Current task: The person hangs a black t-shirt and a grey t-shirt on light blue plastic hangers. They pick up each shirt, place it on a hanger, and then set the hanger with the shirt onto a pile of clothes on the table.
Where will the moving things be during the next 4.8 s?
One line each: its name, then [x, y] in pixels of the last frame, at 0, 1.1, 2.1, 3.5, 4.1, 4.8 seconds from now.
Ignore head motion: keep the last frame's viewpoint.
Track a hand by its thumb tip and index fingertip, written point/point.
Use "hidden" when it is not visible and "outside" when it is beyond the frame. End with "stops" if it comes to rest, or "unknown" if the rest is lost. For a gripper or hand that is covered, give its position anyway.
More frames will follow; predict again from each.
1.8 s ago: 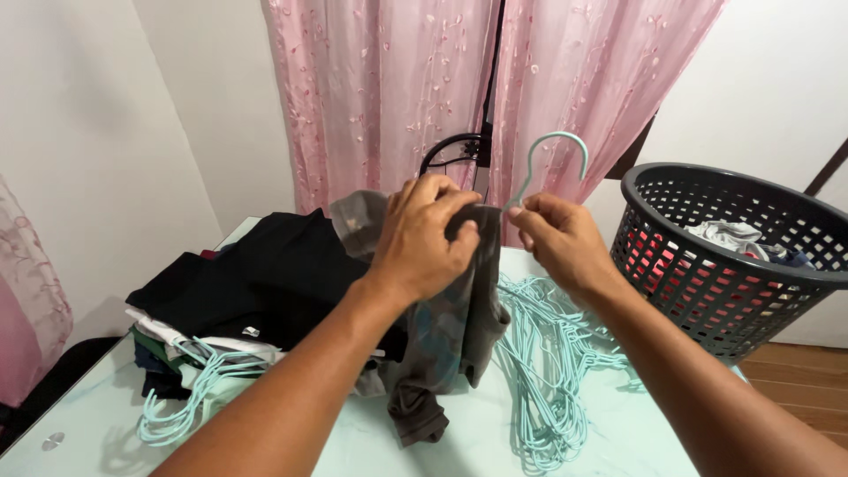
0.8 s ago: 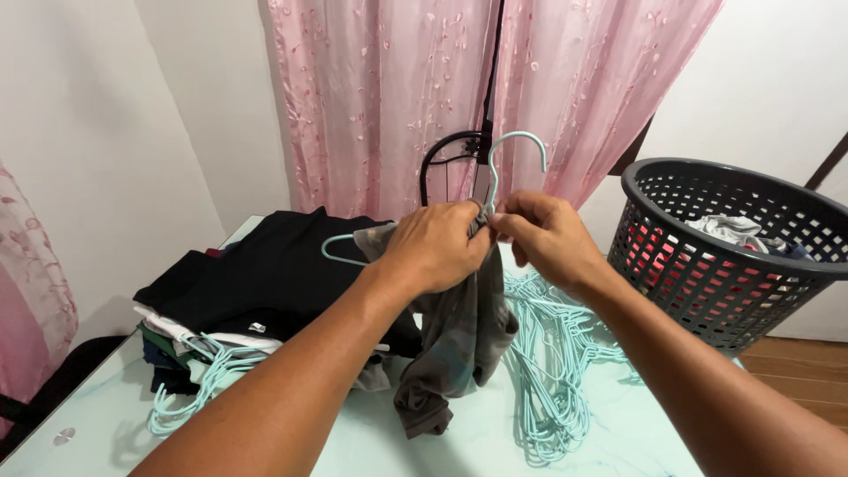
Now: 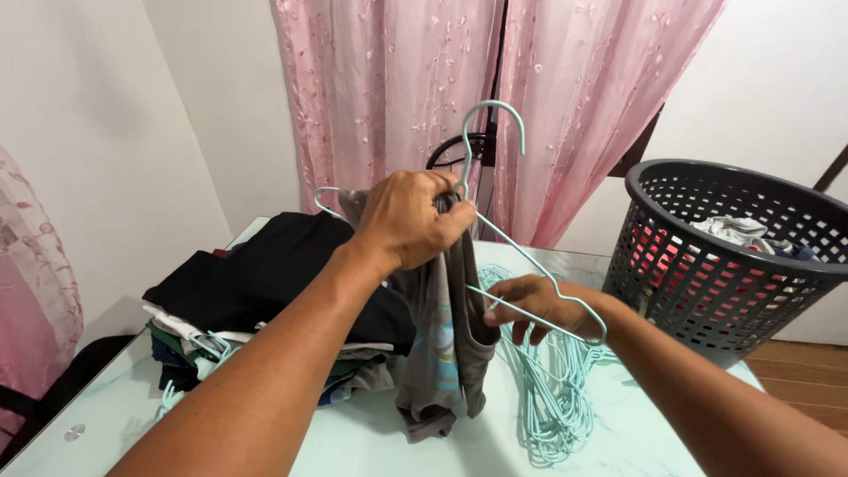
grey t-shirt with blue print: [444, 318] [456, 313] [488, 327] [493, 330] [479, 336] [470, 306]
light blue plastic hanger: [464, 209] [412, 211] [490, 221] [511, 214] [489, 215] [435, 176]
left hand: [465, 207]/[450, 206] [420, 205]/[401, 222] [452, 243]/[438, 230] [415, 235]/[410, 217] [445, 224]/[441, 232] [393, 192]/[393, 198]
right hand: [488, 318]/[487, 316] [540, 209]/[532, 220] [506, 232]/[504, 225] [528, 224]/[526, 225] [520, 232]/[519, 230] [612, 265]/[604, 263]

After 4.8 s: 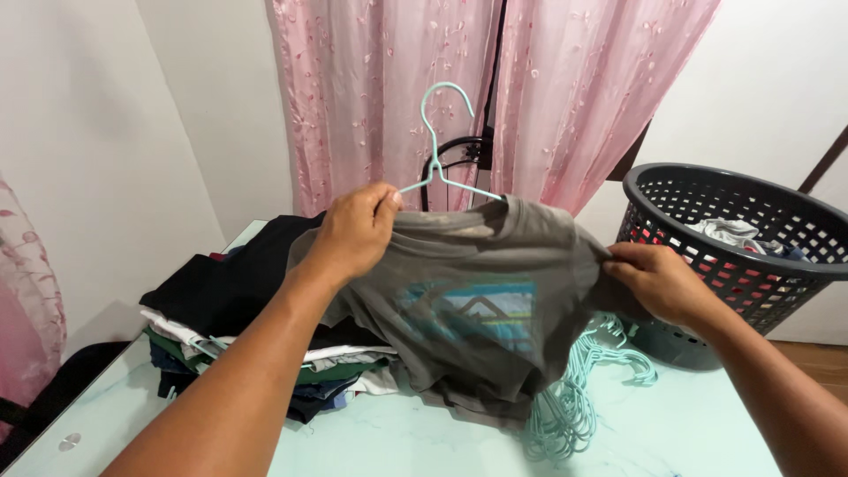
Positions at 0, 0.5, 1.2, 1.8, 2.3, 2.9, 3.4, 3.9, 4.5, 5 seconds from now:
grey t-shirt with blue print: [470, 307] [476, 298] [469, 312] [479, 313] [460, 300] [456, 298] [473, 284] [473, 289] [503, 227] [500, 233]
light blue plastic hanger: [436, 179] [433, 173] [485, 196] [490, 194] [445, 179] [424, 175] [473, 146] [474, 152] [549, 54] [562, 71]
left hand: [395, 194]/[394, 201] [392, 190]/[390, 196] [442, 208]/[436, 217] [452, 212]/[445, 222] [404, 194]/[401, 201] [385, 193]/[385, 201] [429, 159]/[428, 163] [445, 190]/[436, 148] [404, 217]/[382, 198] [363, 208]/[362, 207]
right hand: [608, 266]/[600, 264] [640, 223]/[625, 223] [531, 226]/[541, 239] [518, 230]/[520, 245] [592, 233]/[582, 234] [637, 235]/[626, 227] [549, 190]/[558, 170] [537, 191]/[543, 178] [599, 112]/[602, 110] [612, 122]/[621, 118]

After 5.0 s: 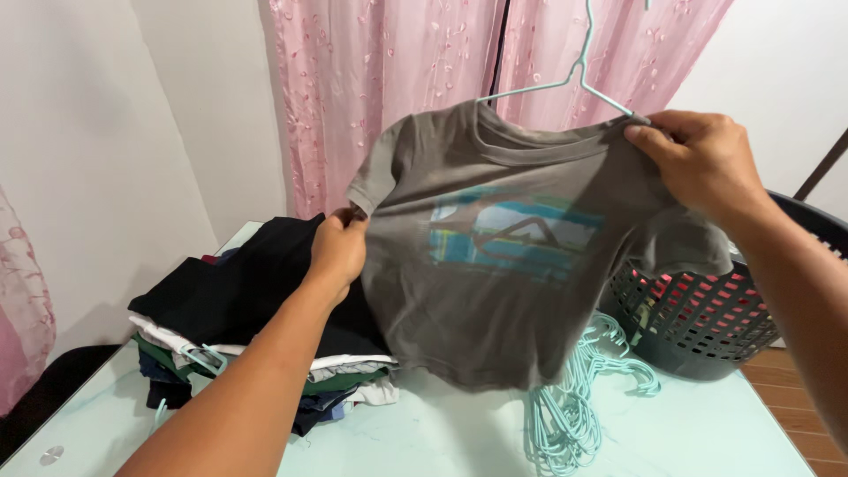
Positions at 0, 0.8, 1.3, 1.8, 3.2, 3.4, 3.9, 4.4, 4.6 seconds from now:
grey t-shirt with blue print: [510, 245] [514, 286] [500, 286] [499, 270] [502, 308] [514, 306] [527, 292] [517, 291] [515, 292]
light blue plastic hanger: [579, 80] [535, 137] [522, 138] [499, 104] [541, 177] [544, 175] [522, 134] [493, 141] [487, 153]
left hand: [368, 217]/[365, 216] [372, 201]/[368, 191] [378, 196]/[371, 168] [405, 146]/[401, 151] [474, 217]/[470, 220] [491, 247]/[484, 232] [535, 254]/[528, 221] [444, 197]/[418, 157] [428, 178]/[425, 162]
right hand: [631, 133]/[639, 129] [595, 176]/[599, 173] [582, 178]/[586, 175] [601, 166]/[610, 155] [495, 200]/[487, 216] [492, 208]/[495, 224] [545, 194]/[530, 186] [560, 183]/[543, 183] [563, 184]/[552, 190]

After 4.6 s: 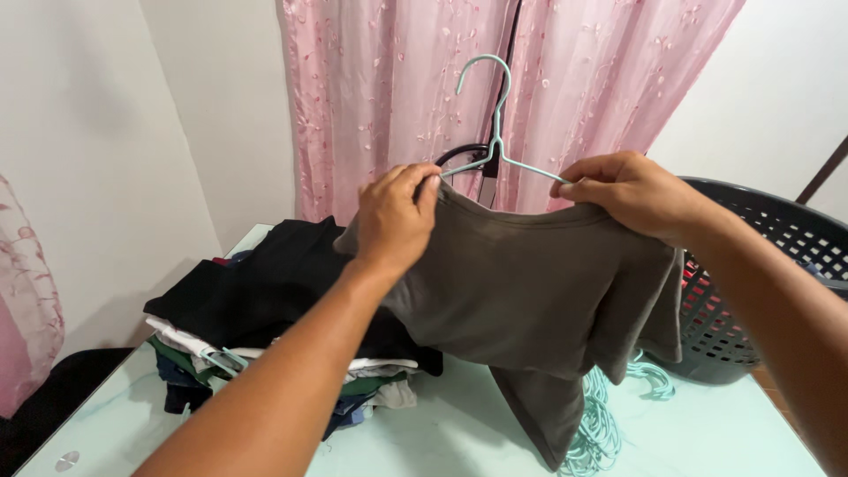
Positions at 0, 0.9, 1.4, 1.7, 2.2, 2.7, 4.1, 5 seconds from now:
grey t-shirt with blue print: [523, 294] [459, 274] [489, 320] [488, 340] [503, 341] [542, 314] [560, 310] [564, 302]
light blue plastic hanger: [496, 156] [475, 138] [538, 244] [531, 278] [555, 286] [603, 233] [628, 229] [629, 212]
left hand: [438, 180]/[434, 165] [415, 159]/[412, 157] [477, 250]/[474, 250] [456, 254]/[451, 257] [482, 243]/[468, 234] [475, 322]/[434, 289] [473, 276]/[473, 291] [447, 369]/[426, 368]
right hand: [571, 188]/[559, 193] [636, 221]/[628, 215] [548, 275]/[563, 248] [539, 302]/[545, 289] [563, 303]/[564, 290] [599, 256]/[591, 264] [620, 248]/[612, 256] [624, 230]/[617, 236]

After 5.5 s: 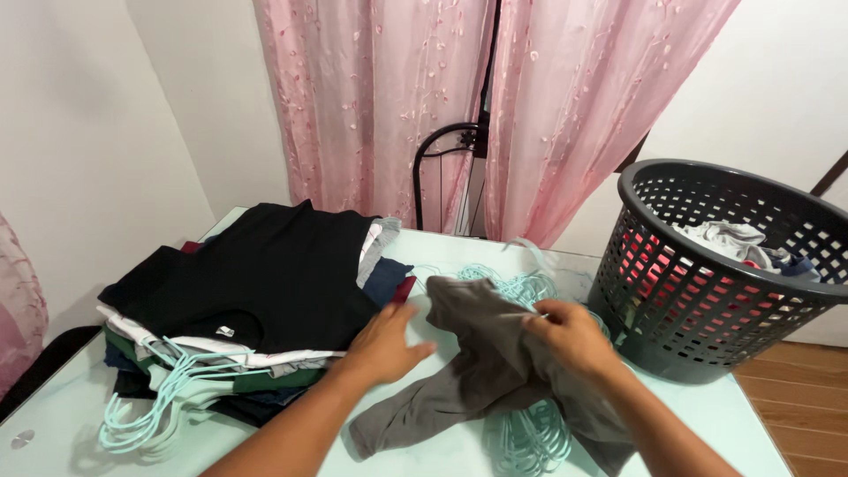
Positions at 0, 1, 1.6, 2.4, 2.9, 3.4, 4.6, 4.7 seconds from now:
grey t-shirt with blue print: [497, 360] [485, 342] [473, 332] [454, 309] [450, 318] [462, 311] [452, 199] [446, 185]
light blue plastic hanger: [537, 302] [457, 262] [459, 265] [426, 206] [443, 215] [448, 198] [461, 36] [455, 18]
left hand: [431, 348]/[412, 306] [439, 278]/[435, 277] [450, 273]/[436, 282] [420, 217]/[397, 239] [437, 225]/[420, 235] [422, 238]/[403, 218] [351, 208]/[337, 206] [366, 214]/[344, 208]
right hand: [527, 320]/[530, 315] [597, 308]/[599, 304] [608, 285]/[605, 290] [633, 302]/[632, 302] [567, 255]/[581, 225] [540, 235]/[536, 233] [540, 103]/[539, 106] [536, 87]/[533, 91]

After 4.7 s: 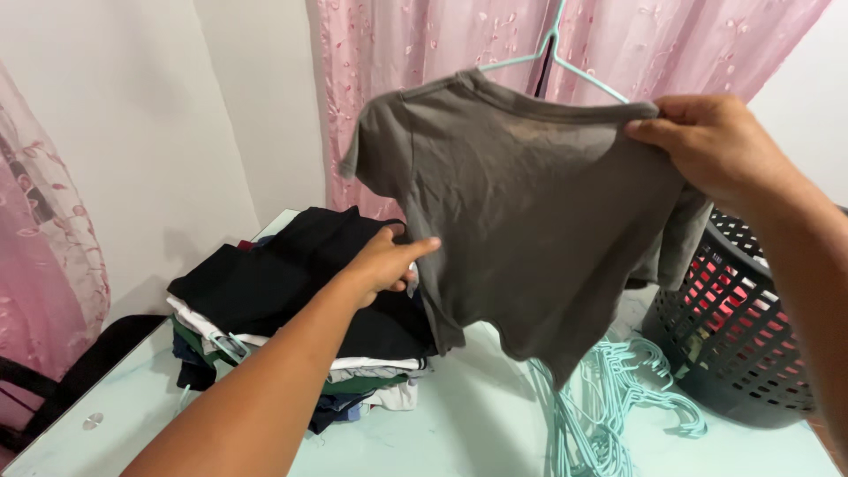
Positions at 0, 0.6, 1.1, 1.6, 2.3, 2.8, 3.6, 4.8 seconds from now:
grey t-shirt with blue print: [523, 219] [476, 190] [455, 225] [418, 219] [377, 139] [367, 181] [376, 163] [332, 270]
light blue plastic hanger: [551, 53] [517, 20] [428, 86] [413, 104] [386, 34] [369, 46] [372, 132] [312, 338]
left hand: [432, 241]/[403, 232] [355, 176]/[360, 176] [306, 165]/[293, 145] [321, 138]/[313, 135] [294, 50]/[276, 43] [294, 77]/[279, 81] [304, 124]/[293, 115] [240, 310]/[239, 300]
right hand: [635, 126]/[626, 129] [586, 99]/[581, 104] [509, 131]/[509, 130] [494, 163]/[499, 157] [468, 102]/[479, 100] [440, 113]/[454, 115] [441, 146]/[455, 139] [401, 340]/[398, 331]

